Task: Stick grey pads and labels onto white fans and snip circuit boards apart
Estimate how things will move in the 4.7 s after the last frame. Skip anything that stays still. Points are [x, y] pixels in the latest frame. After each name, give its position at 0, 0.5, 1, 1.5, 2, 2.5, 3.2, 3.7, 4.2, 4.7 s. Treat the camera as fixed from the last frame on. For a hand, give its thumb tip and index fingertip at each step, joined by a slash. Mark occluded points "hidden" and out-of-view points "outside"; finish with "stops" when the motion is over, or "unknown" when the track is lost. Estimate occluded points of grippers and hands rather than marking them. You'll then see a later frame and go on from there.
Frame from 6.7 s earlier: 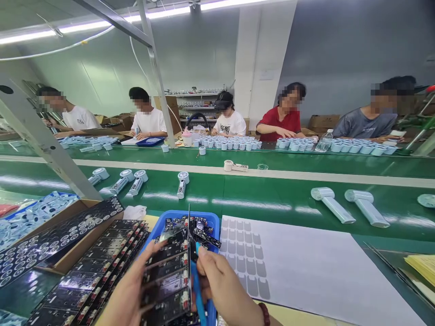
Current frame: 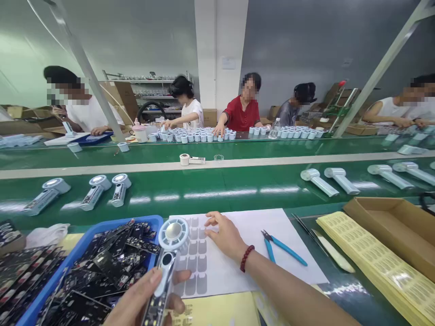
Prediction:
white handheld fan: [167, 213] [137, 320] [157, 309] [163, 311] [162, 310] outside outside outside [169, 305] [175, 267]
grey adhesive pad: hidden hidden [192, 318] outside [176, 321] hidden hidden hidden hidden hidden
right hand: [207, 234]/[204, 220] [205, 234]/[204, 219] [196, 300]/[211, 256] [179, 325]/[196, 281] [179, 319]/[193, 283] [211, 307]/[209, 286] outside outside outside [208, 256]/[205, 263]

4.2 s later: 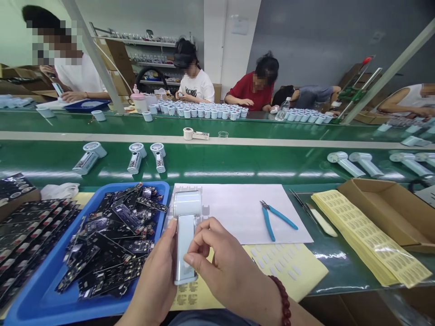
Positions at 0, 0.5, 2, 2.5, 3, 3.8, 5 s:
white handheld fan: [186, 235] [192, 206] [201, 156] stops
white handheld fan: [159, 157] [159, 157] [179, 196] [181, 240] [177, 240] [168, 261] [188, 218]
grey adhesive pad: hidden hidden [200, 223] [182, 270] [180, 264] hidden hidden
left hand: [176, 218]/[187, 213] [193, 210]/[199, 205] [179, 192]/[188, 195] [192, 219]/[190, 224] [191, 220]/[188, 223] [184, 272]/[182, 253] [185, 210]/[190, 204]
right hand: [189, 261]/[190, 266] [215, 210]/[212, 215] [209, 219]/[213, 195] [189, 270]/[195, 227] [186, 266]/[191, 225] [201, 249]/[200, 257] [196, 238]/[197, 241]

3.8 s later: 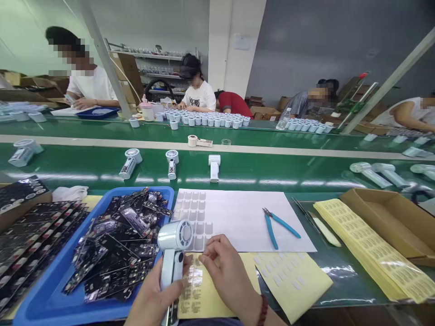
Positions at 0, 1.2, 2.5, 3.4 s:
white handheld fan: [173, 264] [194, 222] [212, 166] [212, 166]
white handheld fan: [172, 163] [172, 163] hidden [188, 248]
left hand: [188, 276]/[186, 257] [191, 214]/[195, 209] unknown
right hand: [205, 255]/[204, 263] [201, 242]/[202, 245] [217, 232]/[207, 214] [196, 277]/[202, 236]

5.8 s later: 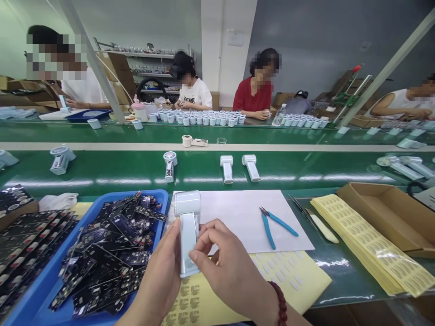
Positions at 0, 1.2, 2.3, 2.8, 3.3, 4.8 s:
white handheld fan: [188, 234] [231, 165] stops
white handheld fan: [170, 166] [179, 165] [181, 253] [180, 251] [181, 251] [183, 239]
grey adhesive pad: hidden hidden [183, 289] [181, 284] [182, 279] hidden
left hand: [182, 220]/[187, 212] [183, 158]/[179, 158] [191, 235]/[190, 236] [190, 234]/[189, 234] [190, 236]/[188, 238] [180, 225]/[182, 220]
right hand: [196, 255]/[196, 260] [211, 250]/[203, 225] [191, 287]/[203, 235] [189, 283]/[201, 233] [189, 282]/[198, 236] [188, 263]/[190, 267]

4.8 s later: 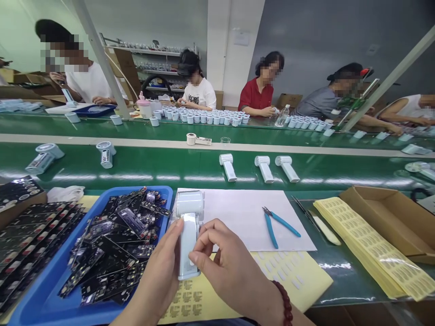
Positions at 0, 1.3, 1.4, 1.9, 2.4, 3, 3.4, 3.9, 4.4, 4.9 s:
white handheld fan: [188, 235] [161, 160] stops
white handheld fan: [106, 154] [114, 153] [116, 153] [112, 151] [184, 229] [188, 237] [187, 236] [179, 242] [178, 257] [189, 237]
grey adhesive pad: hidden hidden hidden hidden [195, 269] [190, 259] [189, 257] hidden hidden hidden
left hand: [186, 221]/[187, 216] [121, 148]/[116, 150] [119, 149]/[116, 152] [111, 163]/[126, 155] [195, 222]/[199, 218] [195, 222]/[193, 227] [194, 223]/[193, 227] [195, 249]/[193, 240] [196, 269]/[192, 254] [187, 231]/[186, 225]
right hand: [194, 257]/[196, 261] [209, 197]/[200, 190] [209, 197]/[200, 189] [202, 191]/[202, 182] [201, 260]/[214, 235] [194, 256]/[207, 231] [194, 255]/[204, 233] [211, 255]/[213, 246] [204, 287]/[202, 292] [196, 259]/[197, 264]

